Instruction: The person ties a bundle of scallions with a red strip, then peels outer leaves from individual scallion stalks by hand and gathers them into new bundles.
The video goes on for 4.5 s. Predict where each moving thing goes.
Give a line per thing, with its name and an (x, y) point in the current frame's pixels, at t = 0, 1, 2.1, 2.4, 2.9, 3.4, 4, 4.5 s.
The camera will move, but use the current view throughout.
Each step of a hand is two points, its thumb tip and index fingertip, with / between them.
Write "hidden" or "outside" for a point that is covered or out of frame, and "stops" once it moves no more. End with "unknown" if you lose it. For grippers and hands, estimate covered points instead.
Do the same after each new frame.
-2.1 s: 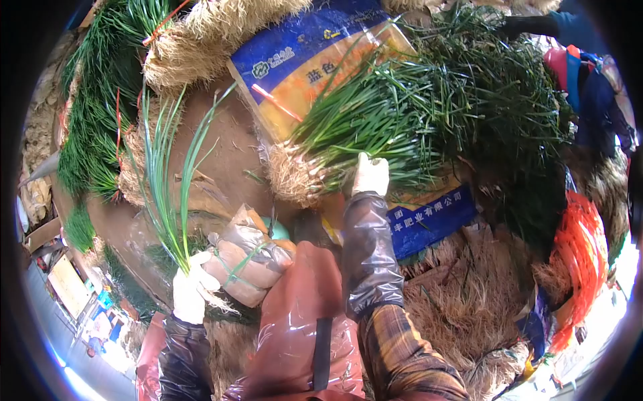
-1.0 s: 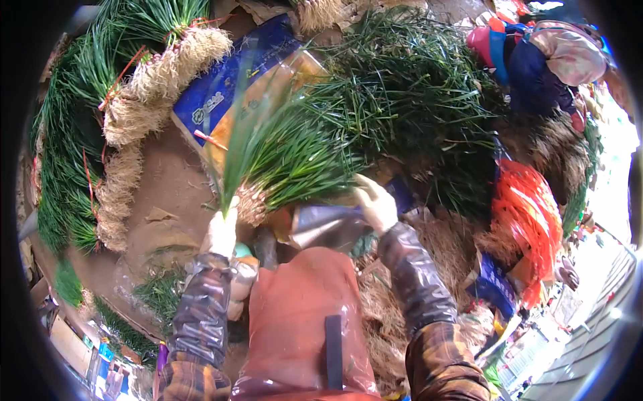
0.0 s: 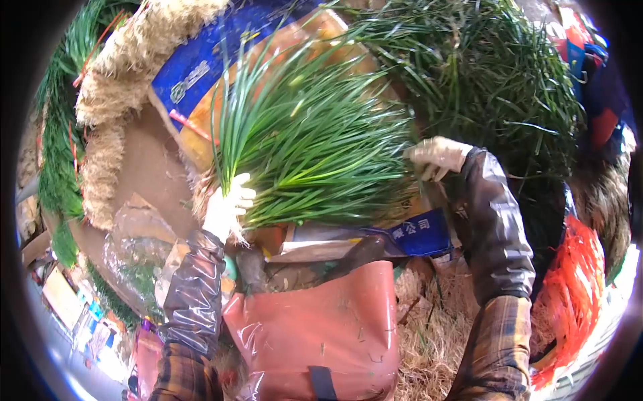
large bundle of scallions: (291, 155) (291, 155) (291, 155) (291, 155) (291, 155) (313, 157) (327, 155) (330, 151)
red plastic strip: (197, 129) (197, 129) (201, 116) (224, 106) (220, 122) (268, 193) (269, 205) (292, 222)
left hand: (237, 188)/(242, 180) (211, 221)/(198, 188) (224, 128)/(217, 138) (220, 125)/(224, 125) (220, 143)/(222, 139) (249, 212)/(255, 217) (292, 233)/(296, 232) (294, 229)/(297, 230)
right hand: (422, 146)/(420, 152) (286, 270)/(292, 260) (285, 254)/(292, 255) (277, 251)/(282, 247) (278, 245)/(276, 246) (296, 224)/(297, 230) (286, 227)/(294, 229) (305, 234)/(303, 228)

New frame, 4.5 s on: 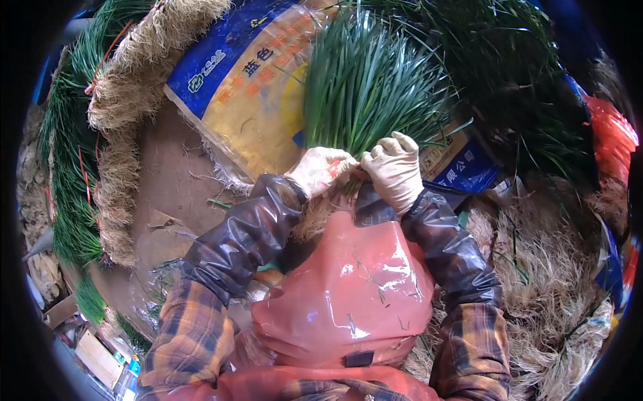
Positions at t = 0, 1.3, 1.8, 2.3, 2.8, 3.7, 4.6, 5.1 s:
large bundle of scallions: (360, 112) (379, 126) (365, 117) (355, 117) (375, 119) (378, 123) (371, 124) (373, 117)
red plastic strip: (347, 168) (382, 184) (293, 175) (351, 165) (348, 169) (353, 170) (344, 156) (350, 169)
left hand: (355, 163)/(356, 168) (378, 173)/(366, 176) (367, 192)/(359, 187) (359, 188)/(352, 187) (358, 170)/(354, 178) (356, 166)/(343, 168) (354, 163)/(347, 172) (351, 163)/(342, 165)
right hand: (368, 165)/(365, 153) (328, 217)/(326, 221) (330, 173)/(335, 158) (371, 158)/(371, 158) (360, 165)/(360, 162) (351, 174)/(352, 169) (343, 170)/(343, 172) (356, 168)/(362, 164)

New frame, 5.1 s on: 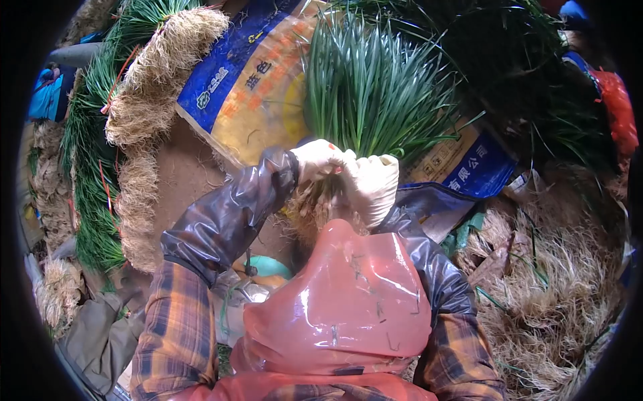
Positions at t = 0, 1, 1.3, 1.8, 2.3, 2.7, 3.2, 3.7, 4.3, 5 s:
large bundle of scallions: (364, 115) (362, 117) (364, 122) (355, 109) (335, 112) (330, 75) (317, 60) (267, 187) (252, 233) (352, 122)
red plastic strip: (338, 168) (349, 162) (360, 170) (315, 131) (328, 172) (323, 65) (228, 30) (227, 145) (222, 300) (304, 159)
left hand: (347, 164)/(339, 166) (351, 165)/(341, 165) (327, 170)/(325, 181) (332, 187)/(310, 149) (320, 182)/(276, 141) (316, 153)/(325, 159) (314, 115)/(385, 99) (314, 204)/(381, 190) (253, 317)/(276, 293) (312, 202)/(290, 174)
right hand: (350, 168)/(354, 164) (354, 173)/(354, 174) (404, 176)/(404, 174) (324, 159)/(321, 168) (355, 170)/(349, 177) (303, 102)/(288, 111) (521, 105)/(524, 42) (342, 285)/(392, 232) (288, 371)/(271, 342) (258, 189)/(254, 182)

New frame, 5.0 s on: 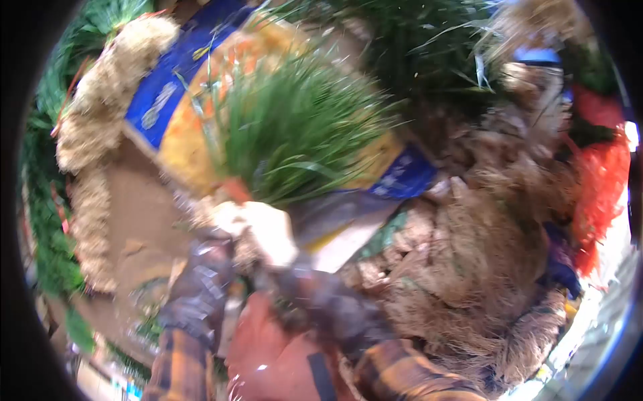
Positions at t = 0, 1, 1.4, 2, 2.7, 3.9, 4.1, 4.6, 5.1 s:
large bundle of scallions: (276, 155) (300, 264) (474, 377) hidden hidden hidden hidden hidden hidden
red plastic strip: (237, 190) (250, 228) (190, 291) hidden hidden hidden hidden (49, 171) (56, 156)
left hand: (244, 222)/(222, 197) (254, 260)/(231, 213) (269, 330)/(250, 298) outside/(212, 396) outside unknown
right hand: (211, 233)/(206, 227) (267, 256)/(257, 253) (241, 370)/(237, 363) unknown

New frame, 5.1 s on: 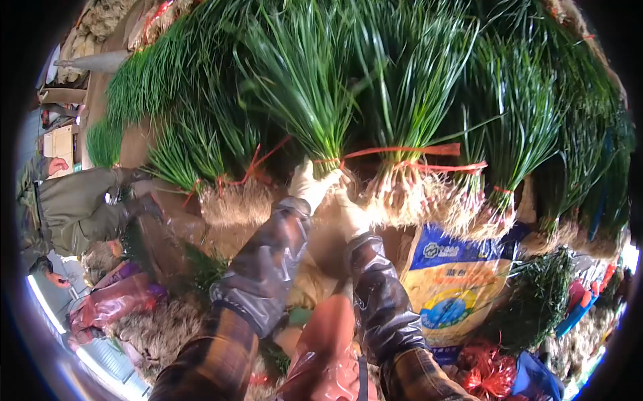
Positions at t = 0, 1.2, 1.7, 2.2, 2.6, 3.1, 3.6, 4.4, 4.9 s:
large bundle of scallions: (316, 120) outside hidden hidden hidden hidden hidden hidden hidden
left hand: (331, 177)/(319, 159) outside outside outside outside outside outside outside outside
right hand: (329, 194)/(340, 178) outside outside outside outside outside outside outside outside

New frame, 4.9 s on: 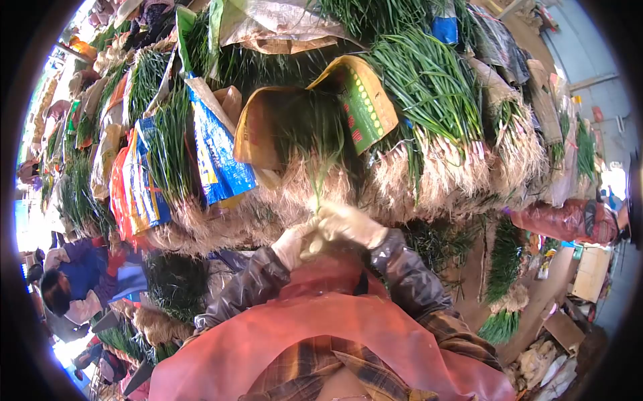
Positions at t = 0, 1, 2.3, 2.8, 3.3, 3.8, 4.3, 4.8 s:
small bunch of scallion stalks: (318, 190) (306, 165) (309, 188) (268, 193) (293, 185) (276, 183) (297, 169) (302, 164)
left hand: (316, 217)/(329, 232) (306, 190)/(320, 192) (319, 227)/(324, 233) (289, 245)/(300, 248) (313, 202)/(321, 201) (301, 214)/(310, 215) (312, 195)/(319, 197) (316, 193)/(322, 198)
right hand: (337, 211)/(337, 201) (328, 193)/(329, 189) (323, 205)/(323, 197) (376, 209)/(380, 209) (325, 215)/(326, 212) (347, 205)/(352, 204) (328, 184)/(335, 185) (323, 197)/(324, 182)

